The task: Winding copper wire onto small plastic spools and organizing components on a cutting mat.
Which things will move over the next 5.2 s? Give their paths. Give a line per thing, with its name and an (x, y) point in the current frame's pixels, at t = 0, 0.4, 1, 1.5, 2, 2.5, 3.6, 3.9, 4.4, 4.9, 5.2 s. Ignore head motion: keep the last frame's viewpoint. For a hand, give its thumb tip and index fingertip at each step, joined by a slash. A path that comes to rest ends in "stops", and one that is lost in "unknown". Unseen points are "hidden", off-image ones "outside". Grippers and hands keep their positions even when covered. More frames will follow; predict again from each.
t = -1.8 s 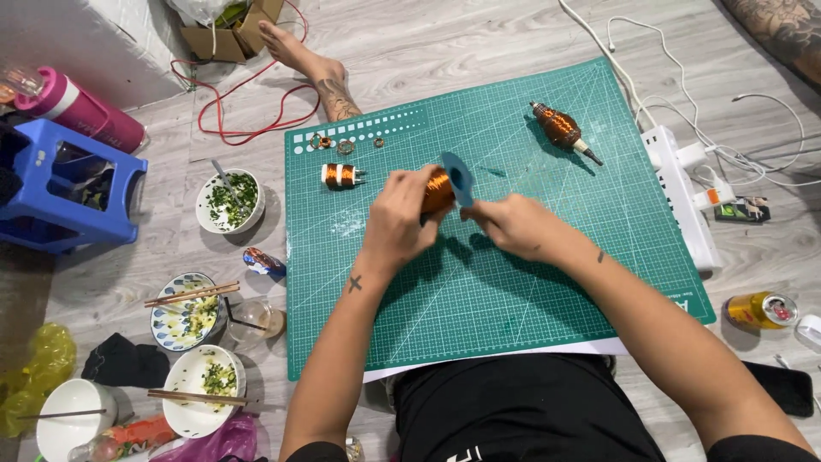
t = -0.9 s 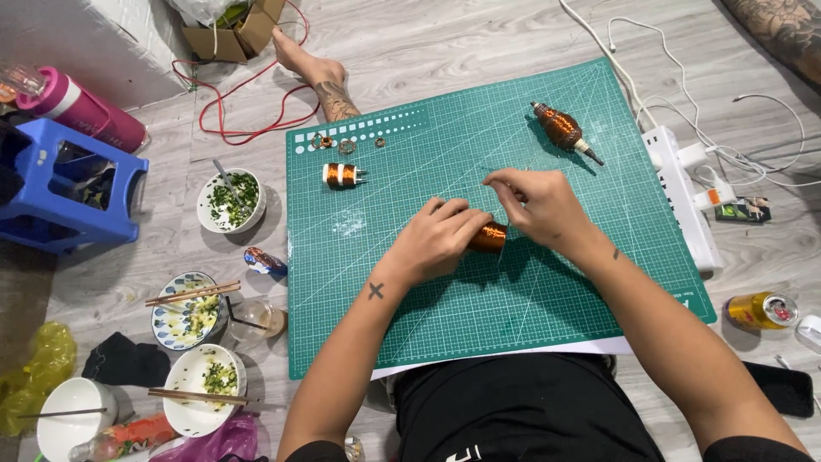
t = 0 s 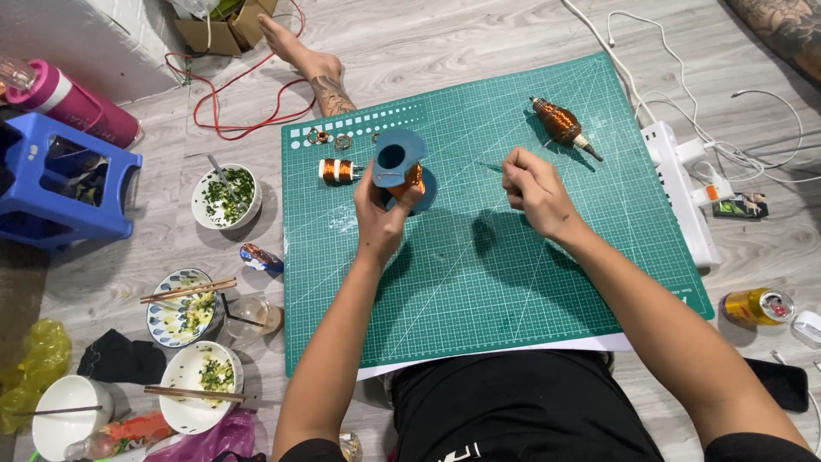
blue plastic spool of copper wire: (403, 173) (393, 167) (390, 165) (386, 163) (388, 162) (391, 163) (383, 162) (385, 163) stops
left hand: (426, 186)/(410, 158) (412, 180)/(395, 152) (407, 177)/(390, 145) (404, 172)/(389, 140) (406, 173)/(390, 142) (412, 173)/(394, 145) (401, 170)/(388, 143) (403, 169)/(391, 142) stops
right hand: (511, 165)/(505, 184) (498, 171)/(496, 183) (483, 183)/(490, 179) (486, 182)/(490, 182) (488, 177)/(478, 175) (489, 194)/(476, 185) (483, 201)/(474, 204) (483, 204)/(475, 206) (477, 218)/(469, 214) stops

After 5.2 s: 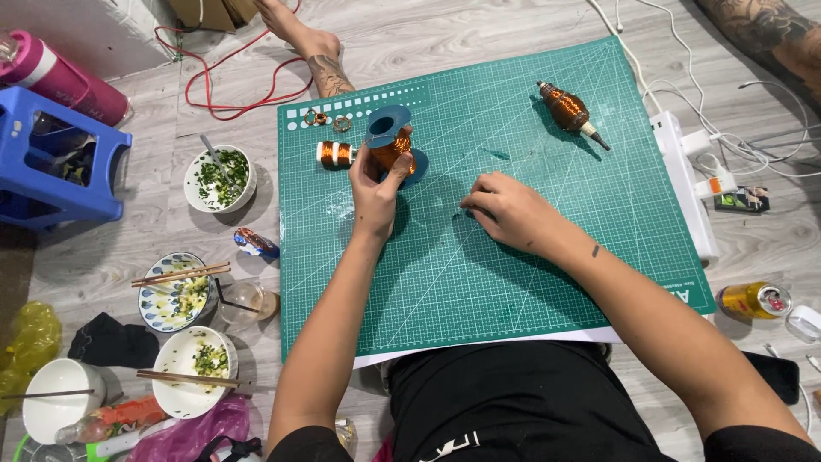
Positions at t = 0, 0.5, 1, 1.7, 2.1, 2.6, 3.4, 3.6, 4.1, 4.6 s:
blue plastic spool of copper wire: (393, 146) (387, 146) (387, 147) (381, 144) (371, 144) (386, 148) (432, 170) (432, 170) (464, 201) (469, 205)
left hand: (411, 155)/(399, 127) (406, 150)/(394, 124) (408, 151)/(395, 126) (400, 148)/(390, 125) (389, 148)/(377, 130) (409, 151)/(396, 131) (460, 185)/(441, 147) (456, 182)/(434, 151) (460, 222)/(473, 175) (472, 219)/(475, 180)
right hand: (475, 210)/(469, 206) (489, 198)/(481, 204) (491, 192)/(488, 195) (484, 195)/(472, 191) (481, 193)/(468, 193) (477, 204)/(461, 178) (478, 184)/(464, 187) (477, 196)/(472, 196) (496, 190)/(474, 189) (495, 192)/(490, 186)

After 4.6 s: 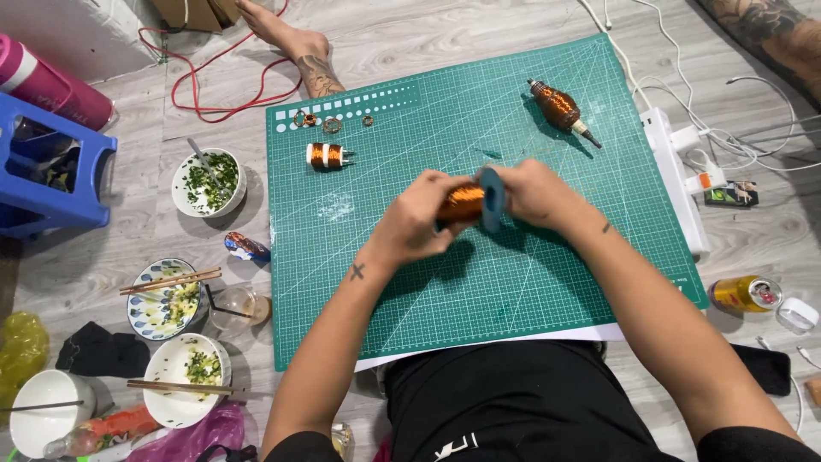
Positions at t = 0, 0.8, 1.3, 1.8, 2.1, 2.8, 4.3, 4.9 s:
blue plastic spool of copper wire: (462, 203) (462, 203) (451, 183) (441, 179) (463, 198) (471, 201) (470, 210) (430, 173)
tapered copper wire bobbin on a shaft: (558, 108) (558, 108) (558, 108) (556, 106) (552, 110) (550, 108) (540, 139) (543, 147)
left hand: (465, 216)/(468, 177) (445, 214)/(458, 186) (468, 198)/(460, 154) (431, 191)/(438, 155) (442, 203)/(464, 165) (470, 198)/(476, 171) (460, 197)/(473, 182) (440, 188)/(433, 147)
right hand: (488, 188)/(483, 183) (483, 185)/(470, 187) (486, 194)/(488, 199) (462, 205)/(464, 204) (478, 185)/(471, 184) (488, 171)/(481, 179) (488, 167)/(472, 165) (469, 211)/(466, 213)

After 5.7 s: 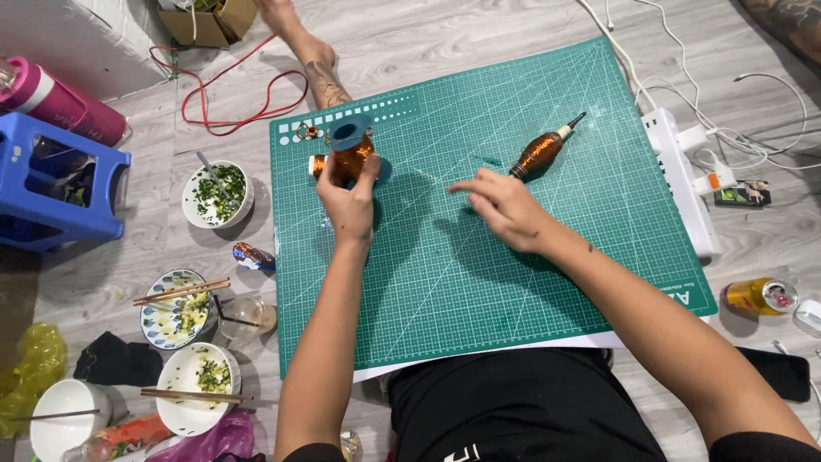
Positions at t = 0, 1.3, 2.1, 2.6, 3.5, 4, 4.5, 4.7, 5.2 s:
blue plastic spool of copper wire: (351, 151) (329, 150) (324, 150) (328, 152) (332, 151) (334, 151) stops
left hand: (380, 153)/(360, 142) (357, 147)/(336, 137) (351, 146)/(333, 137) (354, 149)/(336, 139) (358, 148)/(336, 137) (361, 150)/(340, 138) stops
right hand: (474, 192)/(453, 192) (469, 192)/(455, 190) (465, 200)/(457, 205) (469, 199)/(452, 202) (471, 203)/(455, 202) stops

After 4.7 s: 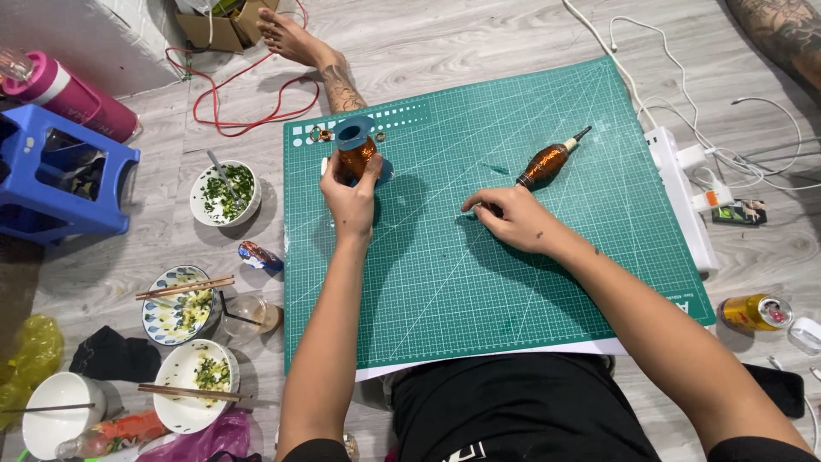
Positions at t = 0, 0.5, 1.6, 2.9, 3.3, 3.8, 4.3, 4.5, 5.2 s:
blue plastic spool of copper wire: (357, 153) (356, 151) (342, 148) (313, 146) (307, 147) (371, 159) (428, 177) (441, 189) (440, 191)
left hand: (382, 156)/(360, 141) (382, 153)/(360, 138) (368, 145)/(349, 137) (333, 142)/(316, 135) (326, 138)/(309, 134) (398, 165)/(381, 145) (451, 196)/(434, 161) (459, 208)/(445, 166) (460, 217)/(449, 170)
right hand: (478, 211)/(464, 209) (478, 210)/(465, 208) (489, 197)/(469, 192) (508, 170)/(482, 169) (494, 184)/(478, 178) (473, 204)/(464, 173) (464, 217)/(452, 214) (457, 220)/(468, 162) (451, 246)/(439, 199)

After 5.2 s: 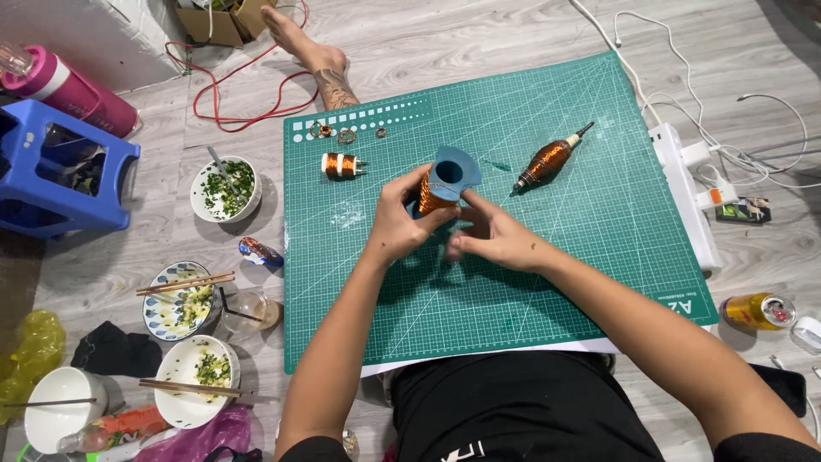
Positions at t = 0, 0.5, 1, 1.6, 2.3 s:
blue plastic spool of copper wire: (440, 189) (421, 171) (423, 181) (463, 219) (426, 186)
left hand: (460, 215)/(450, 167) (443, 190)/(426, 152) (437, 198)/(425, 167) (464, 244)/(475, 184) (435, 205)/(416, 173)
right hand: (452, 245)/(439, 197) (476, 210)/(439, 213) (471, 221)/(460, 224) (493, 183)/(481, 193) (476, 208)/(474, 210)

